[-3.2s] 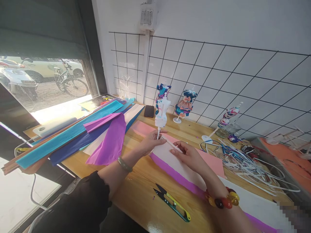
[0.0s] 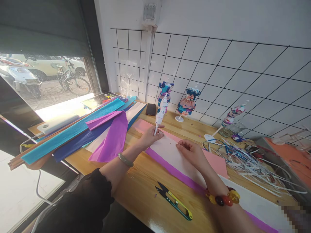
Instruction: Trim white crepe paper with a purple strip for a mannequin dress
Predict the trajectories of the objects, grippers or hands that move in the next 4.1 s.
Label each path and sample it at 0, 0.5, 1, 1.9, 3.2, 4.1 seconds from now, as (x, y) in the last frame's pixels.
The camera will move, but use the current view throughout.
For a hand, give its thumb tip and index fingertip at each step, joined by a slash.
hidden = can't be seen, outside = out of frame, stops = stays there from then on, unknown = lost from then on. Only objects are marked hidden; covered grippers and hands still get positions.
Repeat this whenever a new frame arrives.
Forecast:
white miniature mannequin on a stand: (160, 116) (163, 118) (162, 118) (162, 118) (171, 123) (164, 118)
left hand: (165, 134)/(164, 127) (169, 138)/(168, 129) (167, 137)/(167, 129) (167, 138)/(167, 130) (168, 133)/(168, 137) (163, 128)/(162, 131)
right hand: (176, 144)/(178, 146) (173, 146)/(176, 142) (179, 141)/(176, 141) (185, 141)/(187, 132) (175, 144)/(174, 146) (179, 142)/(178, 137)

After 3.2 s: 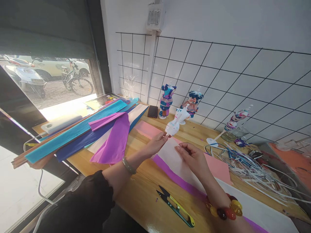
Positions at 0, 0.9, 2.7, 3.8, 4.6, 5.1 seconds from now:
white miniature mannequin on a stand: (173, 126) (166, 120) (154, 116) (148, 110) (158, 115) (163, 118)
white crepe paper with purple strip: (198, 184) (196, 179) (199, 158) (185, 147) (195, 150) (195, 150)
left hand: (171, 136)/(170, 140) (166, 131)/(164, 134) (158, 129)/(155, 124) (153, 124)/(149, 119) (161, 130)/(159, 127) (165, 132)/(164, 129)
right hand: (177, 147)/(176, 149) (181, 145)/(180, 140) (224, 164)/(230, 169) (188, 150)/(185, 145) (171, 159)/(173, 147) (171, 156)/(172, 146)

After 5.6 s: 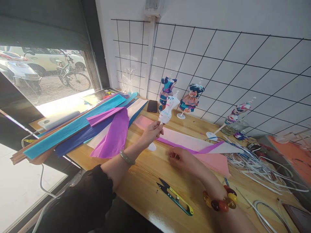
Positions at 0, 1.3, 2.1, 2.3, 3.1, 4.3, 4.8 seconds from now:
white miniature mannequin on a stand: (166, 115) (167, 115) (171, 124) (173, 127) stops
thin roll of double-sided tape: hidden (230, 189) (233, 189) (230, 187) (220, 175) (230, 172) (207, 154)
left hand: (164, 124)/(163, 128) (167, 127)/(167, 126) (173, 135)/(173, 132) (175, 140)/(174, 134) (185, 163)/(185, 149) (175, 163)/(189, 173) (190, 157)/(192, 164)
right hand: (173, 159)/(168, 160) (220, 173)/(221, 179) (260, 217)/(260, 219) (256, 211)/(256, 212) (213, 188)/(212, 187) (232, 172)/(225, 167) (196, 160)/(192, 159)

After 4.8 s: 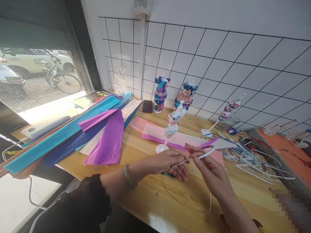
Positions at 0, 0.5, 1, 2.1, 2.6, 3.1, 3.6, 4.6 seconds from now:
thin roll of double-sided tape: (204, 153) (206, 154) (203, 155) (207, 154) (206, 155) (212, 155) (206, 155) (223, 157)
left hand: (188, 157)/(190, 163) (188, 160)/(186, 165) (190, 162)/(185, 166) (190, 162)/(182, 168) (189, 172)/(188, 172) (187, 168)/(184, 170) (189, 164)/(184, 167) (186, 164)/(187, 154)
right hand: (194, 160)/(189, 159) (198, 164)/(193, 163) (195, 164)/(191, 164) (199, 165)/(193, 163) (198, 165)/(193, 163) (204, 162)/(199, 160) (198, 163)/(194, 163) (204, 162)/(207, 164)

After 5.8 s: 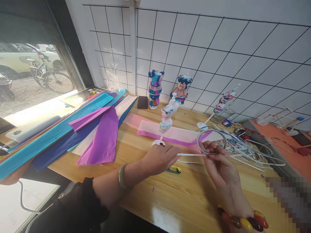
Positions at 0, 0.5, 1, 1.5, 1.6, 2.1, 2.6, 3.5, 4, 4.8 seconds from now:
thin roll of double-sided tape: (212, 142) (215, 143) (209, 146) (197, 148) (200, 148) (198, 155) (192, 155) (204, 174) (198, 151) (187, 137)
left hand: (179, 157)/(177, 153) (178, 156)/(174, 156) (186, 167)/(183, 155) (181, 159)/(180, 160) (180, 157)/(178, 161) (173, 154)/(172, 160) (169, 152)/(166, 158) (174, 152)/(169, 158) (167, 140)/(165, 147) (161, 136)/(157, 139)
right hand: (210, 157)/(220, 154) (212, 156)/(220, 150) (204, 158)/(212, 155) (198, 152)/(202, 152) (196, 151)/(198, 149) (195, 149)/(195, 160) (188, 150)/(183, 150) (199, 163)/(193, 159) (195, 147)/(190, 147) (182, 131)/(182, 134)

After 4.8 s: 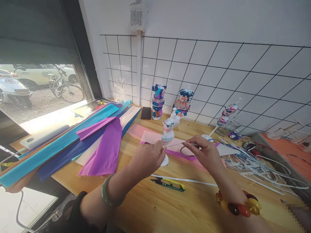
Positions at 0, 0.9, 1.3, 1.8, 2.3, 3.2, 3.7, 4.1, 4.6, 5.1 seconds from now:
white miniature mannequin on a stand: (168, 136) (168, 136) (167, 135) (169, 137) (170, 140) (171, 142) stops
thin roll of double-sided tape: (190, 151) (190, 151) (191, 152) (195, 154) (198, 160) (192, 165) (184, 169) (181, 169) (183, 168) (181, 171)
left hand: (163, 149)/(160, 151) (166, 146)/(163, 152) (166, 145)/(163, 150) (169, 147)/(161, 150) (170, 148)/(160, 151) (167, 147)/(160, 150) (166, 148)/(160, 150) (166, 146)/(169, 143) (167, 147)/(171, 139) (166, 150)/(173, 143)
right hand: (185, 144)/(185, 146) (185, 143)/(185, 146) (186, 143)/(186, 146) (188, 144)/(190, 150) (189, 147)/(194, 154) (185, 149)/(190, 158) (179, 151)/(183, 159) (178, 150)/(179, 158) (179, 149)/(184, 158) (179, 152)/(180, 160)

